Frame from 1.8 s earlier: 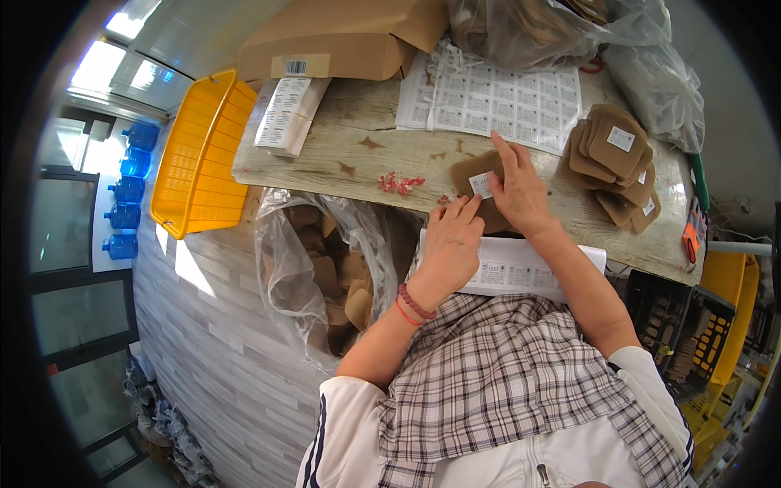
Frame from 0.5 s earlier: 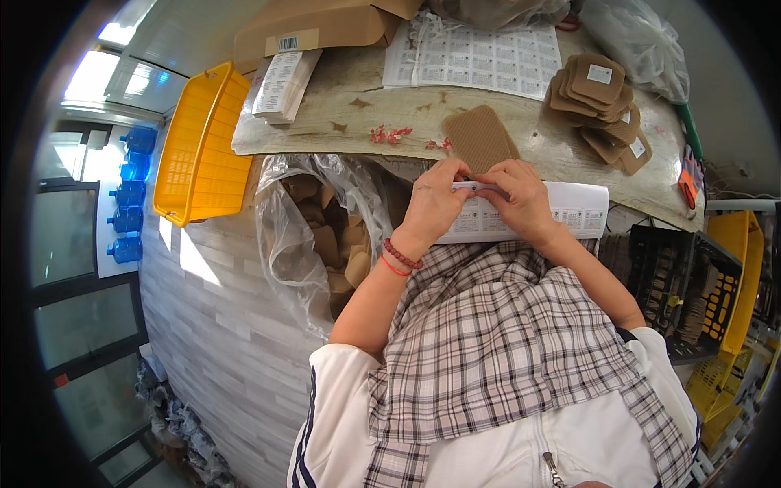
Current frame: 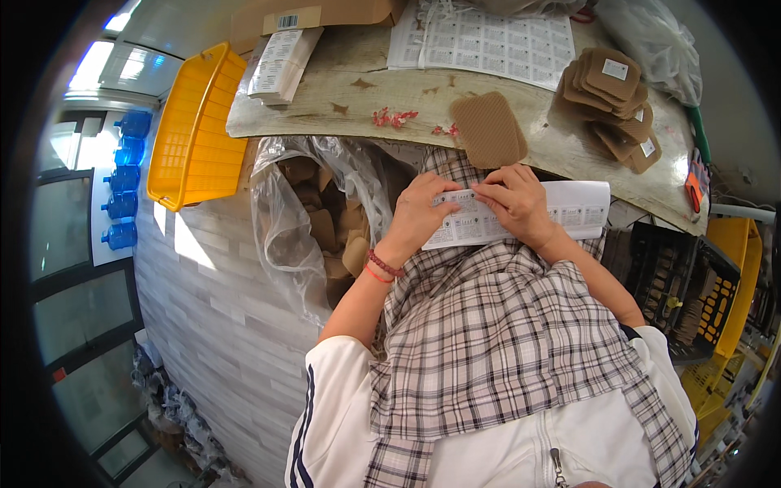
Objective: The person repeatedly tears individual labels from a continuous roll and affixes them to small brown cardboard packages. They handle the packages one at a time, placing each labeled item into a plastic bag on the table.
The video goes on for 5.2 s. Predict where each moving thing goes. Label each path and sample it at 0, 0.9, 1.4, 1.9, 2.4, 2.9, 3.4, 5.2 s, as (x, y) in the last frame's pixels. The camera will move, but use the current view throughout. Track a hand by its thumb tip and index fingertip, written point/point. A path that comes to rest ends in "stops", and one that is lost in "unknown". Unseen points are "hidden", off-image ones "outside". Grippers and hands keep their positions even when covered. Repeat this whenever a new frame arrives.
brown rounded pad: (489, 129) (486, 131) (488, 133) (487, 133) (487, 131) (490, 133) (510, 121) (608, 96)
small white label: (481, 195) (498, 130) (490, 130) (490, 129) (486, 128) (489, 127) (514, 111) (610, 90)
left hand: (456, 205)/(457, 188) (455, 173)/(465, 155) (470, 168)/(479, 149) (474, 171)/(480, 149) (473, 167)/(479, 153) (474, 167)/(481, 153) (476, 166)/(480, 135) (437, 198)/(438, 186)
right hand: (483, 198)/(478, 188) (510, 122)/(508, 122) (502, 116)/(502, 115) (502, 116)/(503, 114) (497, 118)/(498, 114) (505, 113)/(504, 105) (536, 92)/(539, 90) (454, 197)/(448, 189)

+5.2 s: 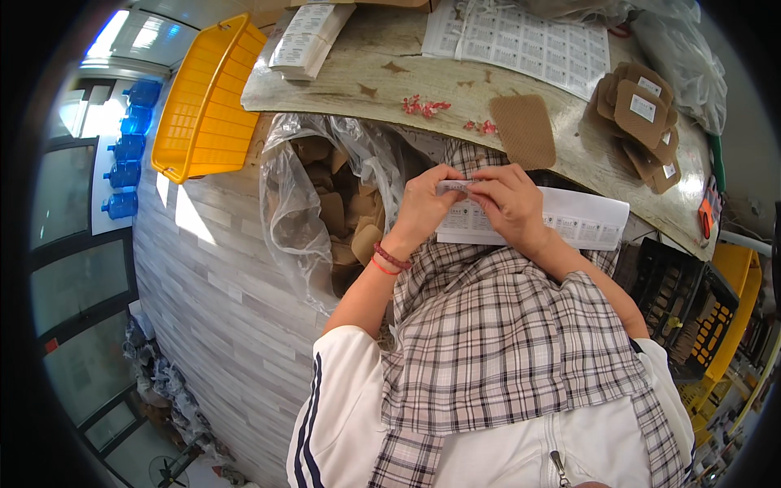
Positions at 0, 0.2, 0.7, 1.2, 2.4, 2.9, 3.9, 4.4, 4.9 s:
brown rounded pad: (524, 131) (524, 131) (524, 131) (524, 131) (533, 117) (534, 117) (546, 122) (658, 111) (637, 113)
small white label: (458, 187) (460, 186) (480, 201) (503, 182) (522, 130) (521, 129) (517, 125) (623, 98) (618, 104)
left hand: (459, 194)/(461, 181) (459, 196)/(463, 181) (460, 199)/(473, 181) (466, 199)/(471, 186) (512, 176)/(514, 147) (511, 176)/(514, 148) (511, 176)/(515, 136) (517, 76)/(516, 68) (621, 118)/(617, 96)
right hand: (479, 196)/(474, 186) (477, 193)/(478, 189) (494, 177)/(494, 177) (516, 168)/(516, 167) (535, 114)/(535, 114) (535, 117)/(537, 115) (527, 121)/(543, 100) (633, 93)/(636, 98) (663, 117)/(656, 132)

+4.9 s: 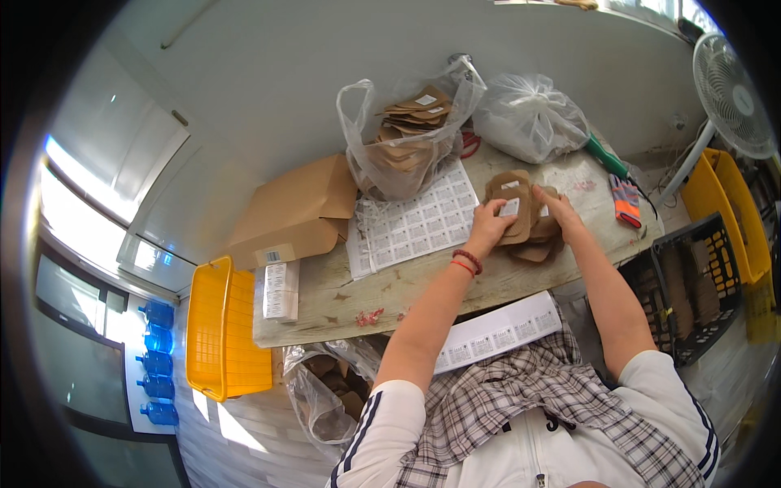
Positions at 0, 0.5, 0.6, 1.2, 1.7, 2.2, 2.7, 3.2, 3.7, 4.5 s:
brown rounded pad: (511, 213) (542, 156) (519, 87) hidden hidden hidden hidden hidden hidden hidden
small white label: (509, 209) (539, 145) (519, 77) hidden hidden hidden hidden hidden hidden hidden
pile of labeled brown pads: (525, 216) (523, 159) (498, 92) (404, 118) (396, 131) hidden hidden hidden hidden hidden
clear plastic bag with handles: (406, 139) (406, 139) (406, 139) (400, 145) (397, 152) (406, 159) stops
stack of plain brown pads: hidden hidden hidden hidden hidden hidden hidden hidden (402, 402) (361, 384)
left hand: (516, 218)/(506, 202) (414, 148)/(388, 138) (369, 111)/(338, 108) (371, 87)/(370, 76) (328, 103)/(334, 104) (357, 409)/(362, 413) (411, 415)/(381, 400) (411, 414)/(385, 405) (411, 404)/(388, 399) (359, 395)/(356, 392)
right hand: (540, 187)/(554, 196) (541, 145)/(531, 144) (524, 84)/(515, 86) (377, 95)/(381, 107) (391, 85)/(397, 73) (551, 212)/(543, 205) (556, 219)/(554, 214) (557, 217)/(555, 212) (555, 218)/(552, 212) (551, 206)/(547, 197)

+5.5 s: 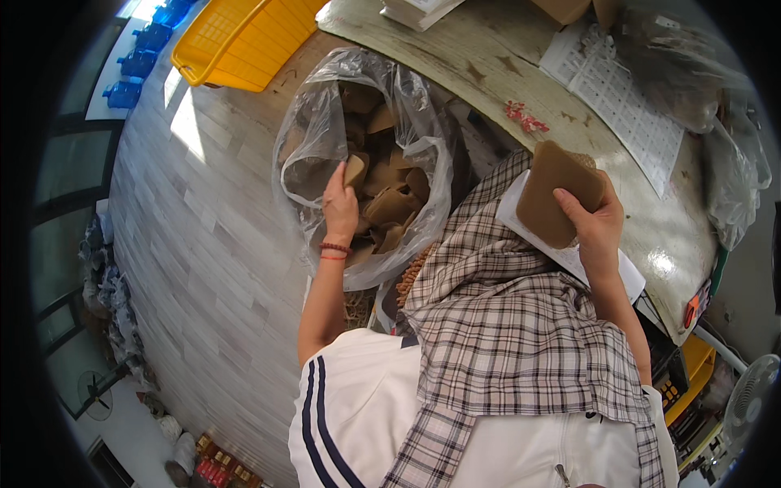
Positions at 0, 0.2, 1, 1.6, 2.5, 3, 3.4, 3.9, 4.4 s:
stack of plain brown pads: (559, 195) (564, 158) (529, 253) (560, 239) (551, 243) (495, 256) (563, 249) stops
left hand: (352, 188)/(350, 164) (422, 169)/(436, 134) (510, 239)/(522, 219) (387, 216)/(378, 201) (353, 217)/(364, 210) (449, 205)/(464, 205) (406, 181)/(392, 164) (427, 177)/(421, 165) (425, 170)/(421, 159)
right hand: (560, 191)/(569, 171) (558, 174)/(564, 149) (530, 249)/(535, 220) (570, 229)/(578, 220) (559, 246)/(566, 232) (511, 256)/(514, 236) (572, 244)/(573, 208) (567, 242)/(569, 214) (569, 243)/(570, 216)

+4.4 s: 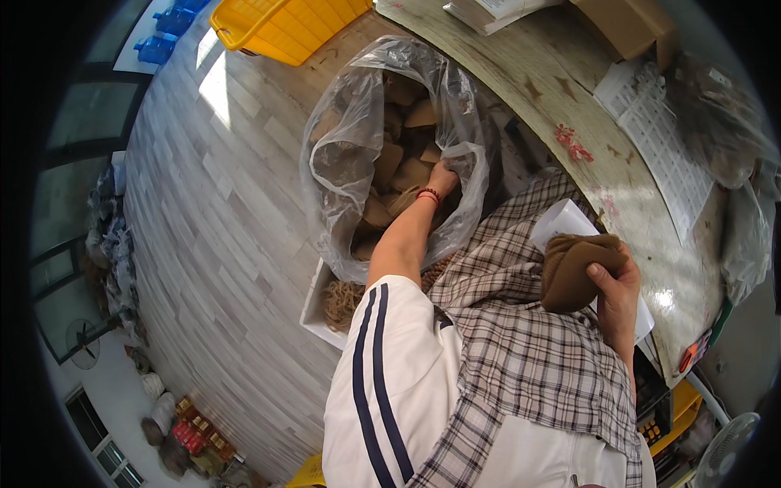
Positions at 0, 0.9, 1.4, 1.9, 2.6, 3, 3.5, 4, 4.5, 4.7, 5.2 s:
stack of plain brown pads: (578, 271) (625, 227) (665, 244) (660, 234) (652, 234) (649, 231) (646, 225) (652, 231) (650, 229) (651, 233) (638, 219)
left hand: (457, 171)/(454, 159) (575, 187)/(612, 180) (609, 249)/(638, 261) (640, 200)/(634, 181) (640, 202)/(639, 189) (635, 201)/(635, 193) (631, 202)/(631, 188) (636, 212)/(638, 183) (632, 214)/(638, 179) (633, 216)/(638, 177) (620, 192)/(619, 160)
right hand: (590, 265)/(594, 240) (623, 201)/(610, 191) (676, 236)/(647, 211) (667, 218)/(645, 203) (660, 218)/(663, 216) (628, 215)/(645, 218) (634, 222)/(642, 217) (636, 223)/(643, 223) (632, 225)/(643, 223) (634, 227)/(642, 222) (652, 257)/(657, 249)

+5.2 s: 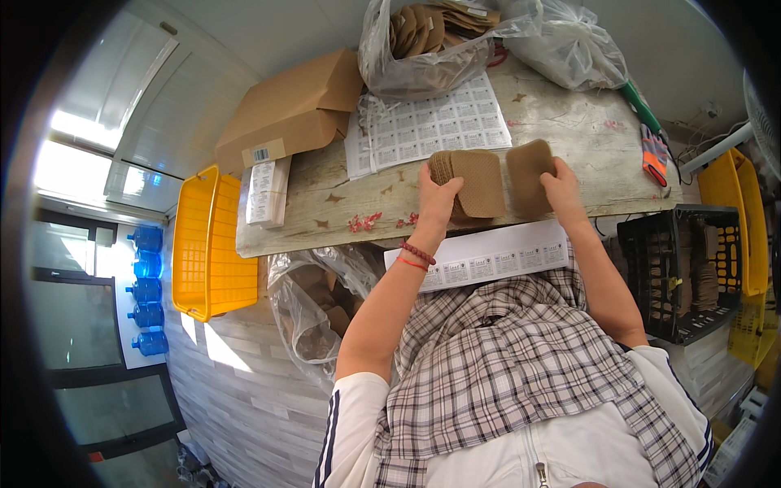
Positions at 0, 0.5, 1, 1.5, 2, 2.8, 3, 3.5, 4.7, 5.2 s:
white label backing sheet: (478, 256) (478, 256) (473, 260) (471, 262) (470, 266) (436, 285) (437, 285) (438, 283) (426, 273) (426, 273)
small white label: hidden hidden hidden hidden hidden (506, 244) (507, 244) (506, 256) (496, 187) (494, 187)
left hand: (457, 179)/(437, 160) (436, 178)/(430, 167) (389, 268)/(373, 246) (399, 283)/(396, 268) (388, 287)/(387, 270) (476, 259)/(478, 247) (476, 257)/(480, 245) (479, 250)/(480, 246) (487, 249)/(487, 246) (485, 248)/(486, 248)
right hand: (541, 172)/(540, 160) (504, 163)/(519, 147) (562, 226)/(574, 203) (553, 260)/(548, 239) (551, 247)/(545, 232) (515, 248)/(514, 236) (518, 243)/(517, 233) (525, 252)/(519, 245) (509, 173)/(509, 173) (506, 174)/(509, 172)

